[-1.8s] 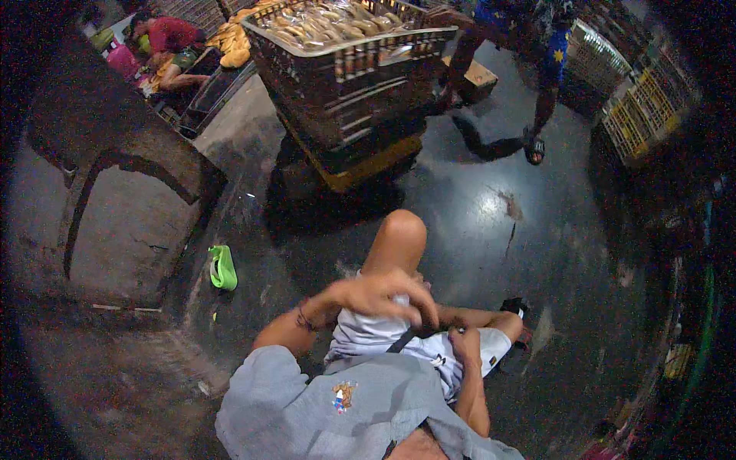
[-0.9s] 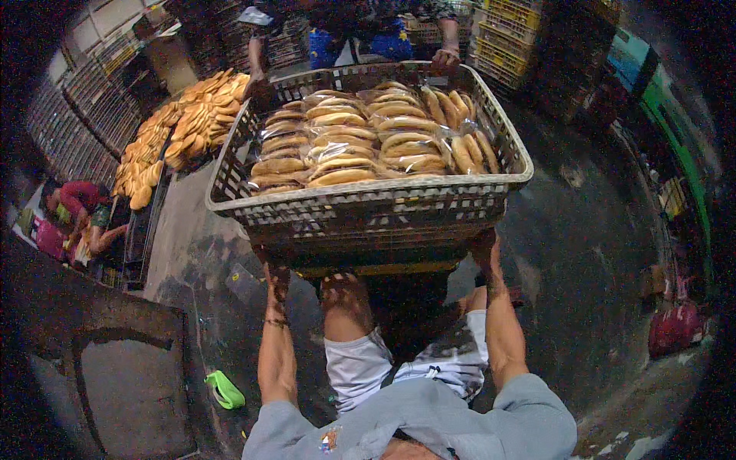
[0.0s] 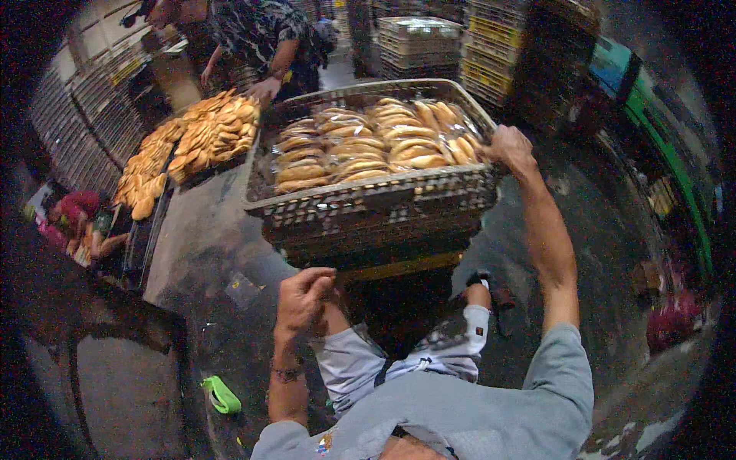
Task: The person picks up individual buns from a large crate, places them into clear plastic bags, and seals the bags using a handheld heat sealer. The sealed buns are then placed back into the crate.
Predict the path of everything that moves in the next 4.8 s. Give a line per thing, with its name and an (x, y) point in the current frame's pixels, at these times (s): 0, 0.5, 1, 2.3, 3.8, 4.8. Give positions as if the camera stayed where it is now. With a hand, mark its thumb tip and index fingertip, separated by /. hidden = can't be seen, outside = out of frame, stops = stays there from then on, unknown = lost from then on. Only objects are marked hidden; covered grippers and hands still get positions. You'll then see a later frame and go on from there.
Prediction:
bun in clear plastic bag: (474, 147) (447, 131) (453, 255) (331, 277) (481, 263) (440, 277)
left hand: (331, 279)/(332, 270) (381, 293)/(373, 257) (411, 269)/(425, 248) (391, 290)/(375, 255) (461, 296)/(460, 235) (431, 275)/(444, 260)
right hand: (488, 143)/(499, 145) (525, 91)/(527, 86) (489, 198)/(497, 198) (439, 253)/(440, 239) (500, 230)/(490, 248) (452, 290)/(461, 262)

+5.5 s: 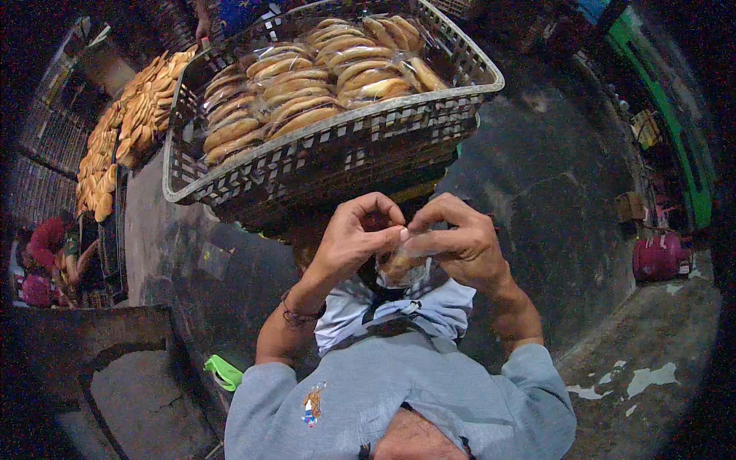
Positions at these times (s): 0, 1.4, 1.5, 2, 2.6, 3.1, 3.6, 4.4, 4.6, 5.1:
bun in clear plastic bag: (400, 259) (319, 216) (327, 228) (332, 235) (294, 262) (309, 264) (325, 256) (359, 192) (362, 207) (381, 179)
left hand: (404, 230)/(402, 231) (327, 238)/(322, 220) (329, 249)/(327, 234) (333, 229)/(326, 223) (292, 225)/(296, 230) (315, 223)/(317, 229) (320, 221)/(330, 225) (331, 158)/(353, 130) (335, 165)/(353, 129) (342, 141)/(366, 127)
right hand: (430, 251)/(412, 247) (350, 228)/(333, 217) (350, 239)/(342, 228) (345, 230)/(349, 221) (468, 230)/(469, 233) (466, 238)/(467, 241) (470, 250)/(472, 254) (502, 335)/(401, 219) (410, 267)/(368, 161) (382, 205)/(391, 146)

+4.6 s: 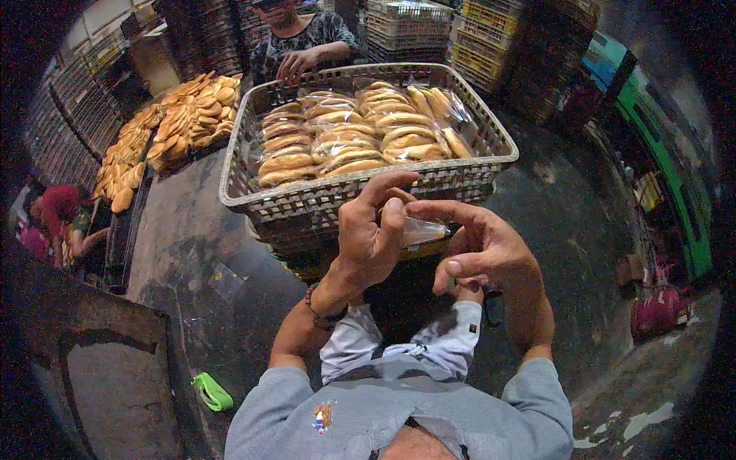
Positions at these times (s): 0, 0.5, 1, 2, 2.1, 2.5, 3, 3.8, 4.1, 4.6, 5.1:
bun in clear plastic bag: (419, 230) (424, 219) (490, 124) (463, 146) stops
bun in clear plastic bag: (443, 102) (443, 102) (443, 102) (470, 100) (480, 135) (483, 235) (475, 222) (463, 211) (455, 203) (451, 233) (434, 260)
left hand: (397, 200)/(411, 177) (399, 186)/(415, 179) (419, 204)/(448, 173) (391, 209)/(371, 150) (427, 196)/(398, 107) (418, 204)/(420, 212) (478, 245)/(466, 179) (459, 236)/(453, 171) (456, 232)/(450, 162) (448, 259)/(469, 213) (446, 223)/(443, 233)
right hand: (447, 279)/(417, 204) (418, 243)/(433, 196) (482, 157)/(521, 112) (488, 84)/(488, 83) (491, 105)/(491, 101) (511, 167)/(520, 168) (540, 126)/(523, 120) (506, 199)/(486, 198) (492, 192)/(504, 174) (466, 240)/(478, 211) (472, 258)/(464, 240)

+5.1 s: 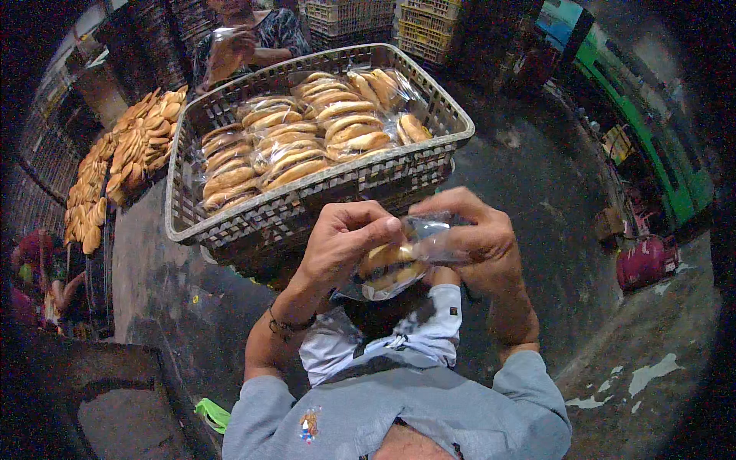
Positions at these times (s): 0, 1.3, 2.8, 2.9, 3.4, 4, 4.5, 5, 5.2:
bun in clear plastic bag: (391, 264) (295, 206) (421, 258) (401, 270) (323, 300) (339, 289) (411, 214) (400, 234) (398, 233)
left hand: (397, 225)/(397, 235) (321, 126)/(292, 99) (390, 222)/(408, 231) (372, 232)/(391, 240) (302, 259)/(321, 260) (313, 243)/(333, 250) (379, 201)/(389, 197) (374, 203)/(382, 165) (368, 205)/(375, 164)
right hand: (432, 259)/(419, 242) (361, 161)/(337, 126) (479, 237)/(475, 234) (471, 258)/(469, 258) (439, 271)/(442, 273) (447, 290)/(449, 292) (490, 248)/(478, 213) (429, 281)/(405, 184) (405, 256)/(412, 176)

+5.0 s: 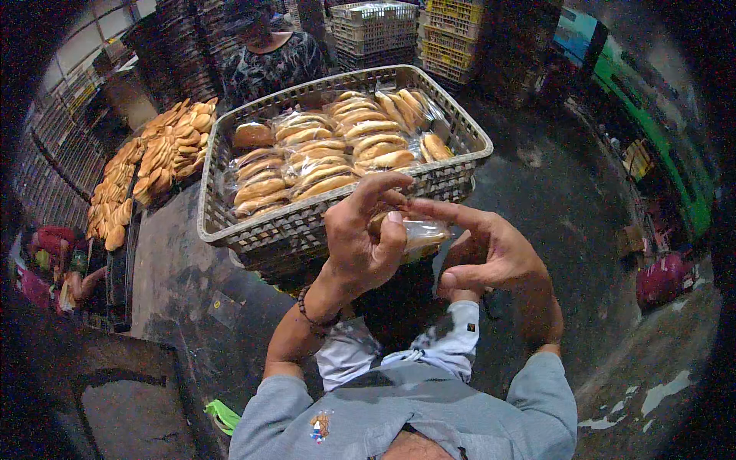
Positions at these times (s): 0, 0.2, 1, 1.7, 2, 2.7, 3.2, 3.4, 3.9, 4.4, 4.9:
bun in clear plastic bag: (414, 236) (413, 234) (430, 140) (432, 137) (436, 142) (444, 144) stops
bun in clear plastic bag: (411, 106) (411, 106) (411, 106) (411, 106) (411, 106) (403, 102) (458, 148) (492, 202) (457, 226) (439, 217) (455, 223)
left hand: (394, 213)/(402, 179) (389, 215)/(396, 178) (387, 181)/(416, 162) (307, 190)/(296, 172) (304, 189)/(297, 172) (301, 195)/(297, 179) (386, 152)/(378, 133) (406, 187)/(408, 189) (459, 247)/(454, 193) (446, 217)/(433, 180) (459, 249)/(452, 181)
right hand: (443, 286)/(423, 198) (422, 264)/(429, 189) (443, 189)/(468, 134) (444, 153)/(451, 141) (453, 148)/(460, 151) (407, 87)/(416, 86) (490, 62)/(500, 67) (537, 122)/(543, 129) (496, 155)/(494, 142) (476, 232)/(471, 229) (498, 223)/(479, 220)

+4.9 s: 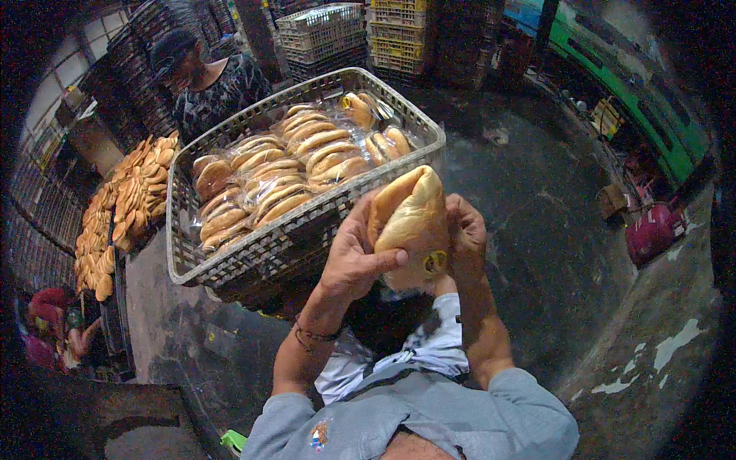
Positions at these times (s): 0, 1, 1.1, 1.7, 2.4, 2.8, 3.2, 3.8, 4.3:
bun in clear plastic bag: (411, 227) (410, 232) (411, 233) (406, 240) (382, 229) (389, 234) (401, 246) (402, 268) (400, 266)
left hand: (414, 256)/(401, 183) (390, 236)/(390, 200) (388, 236)/(391, 201) (402, 244)/(388, 205) (398, 226)/(378, 189) (390, 231)/(389, 200) (417, 272)/(410, 226) (401, 269)/(407, 249) (394, 265)/(395, 242)
right hand: (457, 217)/(438, 217) (451, 219)/(455, 215) (451, 220)/(454, 219) (445, 201)/(450, 204) (427, 261)/(425, 250) (436, 220)/(431, 221) (417, 262)/(430, 212) (417, 294)/(419, 246) (422, 284)/(448, 233)

